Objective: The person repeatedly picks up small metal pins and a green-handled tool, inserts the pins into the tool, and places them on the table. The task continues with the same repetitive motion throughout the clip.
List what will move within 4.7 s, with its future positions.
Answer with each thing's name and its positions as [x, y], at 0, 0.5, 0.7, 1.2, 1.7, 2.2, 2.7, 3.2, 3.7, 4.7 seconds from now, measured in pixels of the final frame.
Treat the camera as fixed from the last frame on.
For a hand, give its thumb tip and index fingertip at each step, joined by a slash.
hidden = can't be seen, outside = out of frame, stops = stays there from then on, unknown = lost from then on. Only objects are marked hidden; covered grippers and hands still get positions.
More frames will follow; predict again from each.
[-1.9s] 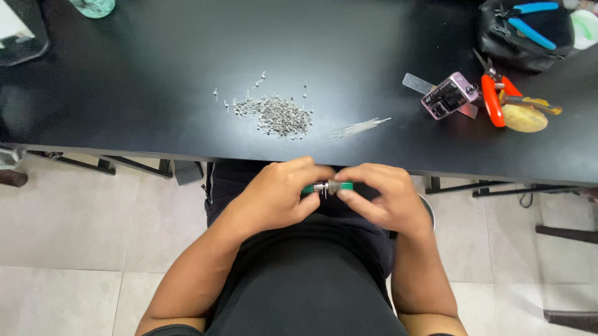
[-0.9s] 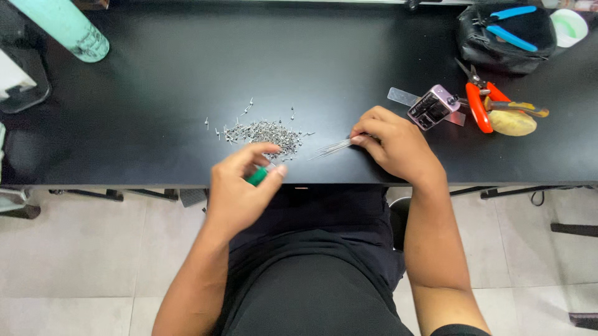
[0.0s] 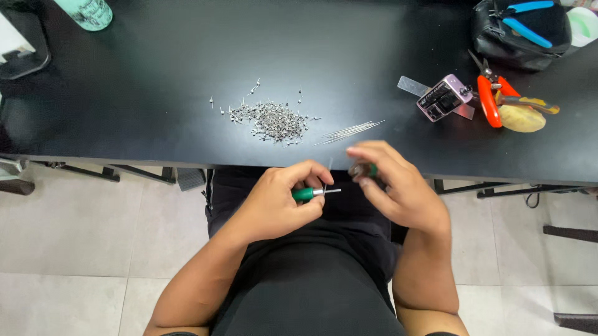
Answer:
green-handled tool with thin metal rod: [309, 193] [303, 191] [306, 197] [309, 196] [309, 197] [310, 197] [287, 160] [277, 165] [305, 182] [306, 188]
green-handled tool with brown metal socket: [363, 171] [342, 184] [333, 196] [333, 195] [337, 196] [336, 198] [387, 149] hidden hidden [349, 185]
thin metal pin: [328, 175] [317, 172] [324, 183] [319, 202] [323, 204] [326, 197] hidden hidden hidden hidden
left hand: [318, 198]/[329, 184] [314, 195]/[317, 177] [317, 204]/[323, 190] [309, 199]/[317, 194] [312, 201]/[329, 188] [312, 200]/[334, 172] [306, 166]/[304, 126] [298, 163]/[299, 142] [323, 184]/[328, 171] [316, 193]/[319, 178]
right hand: [361, 179]/[350, 156] [346, 190]/[346, 184] [339, 200]/[339, 208] [332, 204]/[329, 194] [337, 199]/[332, 193] [338, 185]/[348, 214] [375, 158]/[369, 136] [364, 122]/[362, 122] [361, 126]/[366, 131] [346, 191]/[344, 181]

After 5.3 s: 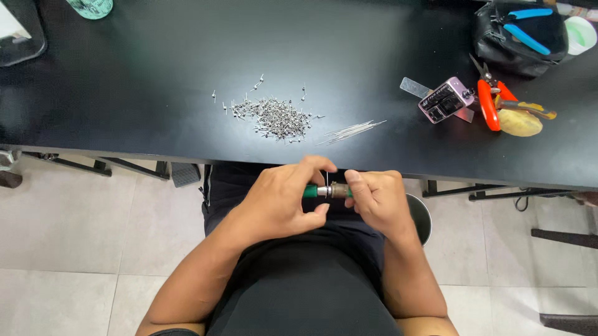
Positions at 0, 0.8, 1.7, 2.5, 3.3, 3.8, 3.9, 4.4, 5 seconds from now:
green-handled tool with thin metal rod: [314, 191] [312, 189] [311, 180] [307, 179] [313, 188] [312, 194] [310, 188] stops
green-handled tool with brown metal socket: [342, 191] [338, 189] [361, 175] hidden hidden [369, 161] [361, 171] [340, 190] [340, 188]
thin metal pin: hidden hidden hidden hidden [350, 169] [335, 176] [327, 173] [330, 178] [325, 200]
left hand: [323, 207]/[329, 171] [314, 191]/[334, 166] [318, 193]/[330, 137] [323, 181]/[330, 164] [324, 190]/[338, 176] [324, 199]/[334, 185] [321, 193]/[329, 180] [321, 197]/[327, 185] [316, 189]/[335, 164]
right hand: [351, 171]/[351, 208] [340, 178]/[341, 197] [362, 179]/[356, 164] [368, 120]/[368, 123] [360, 151]/[362, 158] [353, 172]/[347, 152] [359, 178]/[352, 157] [348, 193]/[345, 200] [341, 190]/[339, 183]

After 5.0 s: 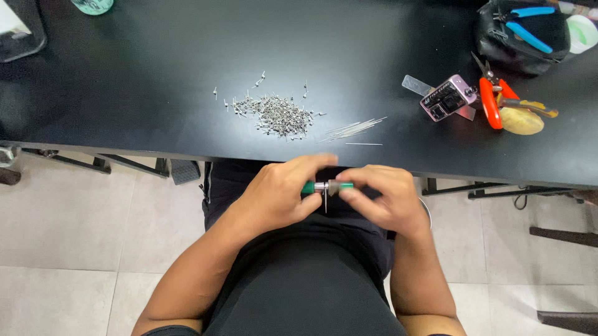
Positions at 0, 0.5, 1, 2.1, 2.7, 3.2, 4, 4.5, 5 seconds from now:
green-handled tool with thin metal rod: [312, 188] [315, 190] [318, 189] [275, 117] [282, 154] [313, 211] [315, 197] stops
green-handled tool with brown metal socket: [341, 188] [342, 190] [342, 191] hidden [395, 134] [383, 157] [363, 197] [342, 199] [349, 199]
thin metal pin: hidden hidden hidden hidden hidden [341, 205] [330, 176] [331, 181] [334, 180]
left hand: [317, 188]/[336, 164] [320, 191]/[341, 168] [319, 190]/[340, 163] [295, 123]/[298, 102] [306, 158]/[312, 141] [328, 218]/[340, 210] [328, 204]/[332, 190] [322, 206]/[330, 189] [327, 204]/[336, 190]
right hand: [342, 190]/[340, 182] [348, 178]/[346, 200] [346, 179]/[345, 207] [370, 106]/[368, 109] [363, 132]/[367, 135] [346, 192]/[350, 196] [357, 202]/[355, 193] [351, 210]/[347, 217] [352, 209]/[344, 188]

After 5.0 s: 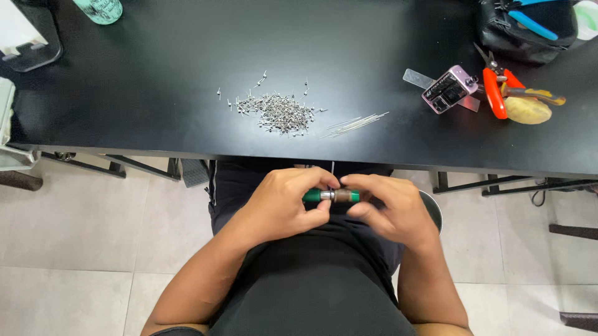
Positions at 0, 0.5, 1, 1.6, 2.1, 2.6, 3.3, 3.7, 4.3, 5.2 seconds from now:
green-handled tool with thin metal rod: [316, 195] [310, 199] [312, 187] [310, 180] [312, 185] [273, 132] [296, 165] [307, 172] [318, 186] [315, 188]
green-handled tool with brown metal socket: [348, 195] [338, 202] [340, 184] [338, 180] [339, 187] [415, 123] hidden hidden hidden [342, 186]
thin metal pin: [333, 177] [329, 188] [324, 190] [325, 175] [328, 186] hidden hidden hidden hidden hidden
thin metal pin: hidden hidden hidden hidden hidden hidden hidden hidden [344, 182] [336, 173]
left hand: [327, 201]/[335, 187] [322, 205]/[330, 193] [314, 184]/[326, 182] [312, 183]/[332, 156] [312, 185]/[330, 155] [292, 134]/[287, 99] [314, 166]/[318, 144] [325, 172]/[330, 158] [333, 191]/[348, 181] [326, 195]/[334, 181]
right hand: [351, 205]/[343, 185] [348, 205]/[338, 203] [347, 182]/[338, 162] [340, 168]/[340, 185] [342, 168]/[344, 200] [391, 125]/[383, 106] [369, 116]/[370, 120] [370, 116]/[372, 120] [345, 178]/[347, 171] [348, 194]/[346, 202]

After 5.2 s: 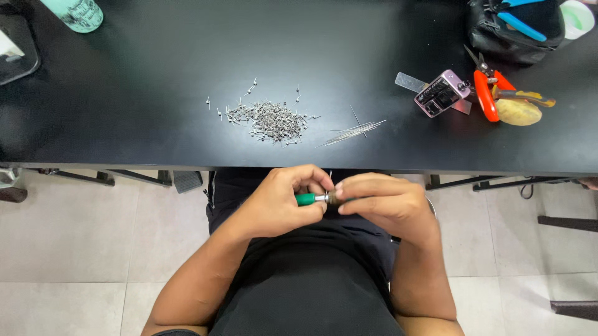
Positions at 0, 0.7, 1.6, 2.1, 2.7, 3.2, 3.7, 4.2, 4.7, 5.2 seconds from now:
green-handled tool with thin metal rod: [309, 199] [312, 193] [313, 197] [268, 140] [293, 177] [312, 198] [307, 185] [314, 194] stops
green-handled tool with brown metal socket: [337, 197] [339, 193] [339, 198] [406, 129] hidden hidden [356, 182] [342, 194] [340, 192] [337, 191]
thin metal pin: [331, 183] [326, 184] [328, 197] hidden hidden hidden hidden hidden hidden hidden
thin metal pin: hidden hidden hidden hidden hidden [338, 192] [320, 166] [329, 180] [325, 190] [324, 195]
left hand: [321, 205]/[329, 191] [314, 195]/[333, 168] [313, 197]/[336, 169] [289, 141]/[280, 109] [313, 177]/[319, 156] [326, 205]/[342, 192] [323, 190]/[324, 175] [323, 203]/[322, 182] [316, 193]/[337, 169] [312, 193]/[321, 191]
right hand: [344, 205]/[341, 214] [344, 180]/[350, 204] [342, 180]/[346, 214] [383, 133]/[380, 108] [364, 123]/[366, 127] [345, 176]/[346, 178] [351, 187]/[348, 176] [347, 182]/[353, 203] [349, 177]/[345, 203] [345, 180]/[336, 183]

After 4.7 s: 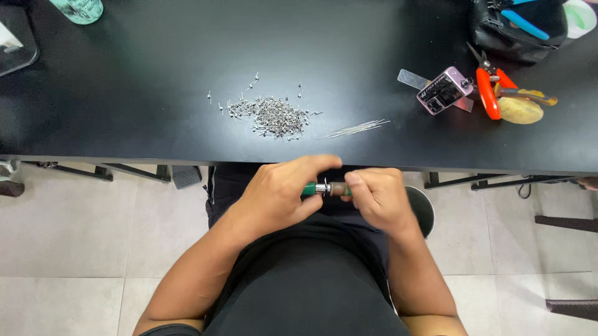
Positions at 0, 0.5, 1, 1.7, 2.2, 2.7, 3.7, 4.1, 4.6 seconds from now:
green-handled tool with thin metal rod: [312, 189] [312, 190] [312, 186] [279, 163] [315, 193] [311, 181] [314, 189] stops
green-handled tool with brown metal socket: [341, 189] [339, 187] [344, 185] [363, 178] [378, 173] [363, 174] [342, 189] stops
thin metal pin: hidden hidden hidden hidden [343, 189] [326, 160] [328, 199] [327, 196] [332, 190]
left hand: [317, 189]/[339, 165] [313, 189]/[322, 188] [316, 194]/[333, 148] [303, 162]/[302, 138] [332, 198]/[346, 184] [323, 186]/[329, 169] [317, 190]/[329, 183] [316, 191]/[332, 181] [320, 191]/[341, 166]
right hand: [351, 173]/[346, 200] [346, 176]/[338, 179] [348, 188]/[341, 180] [366, 117]/[368, 119] [342, 189]/[345, 180] [359, 181]/[357, 165] [339, 193]/[335, 186] [341, 195]/[337, 189] [350, 175]/[355, 204]

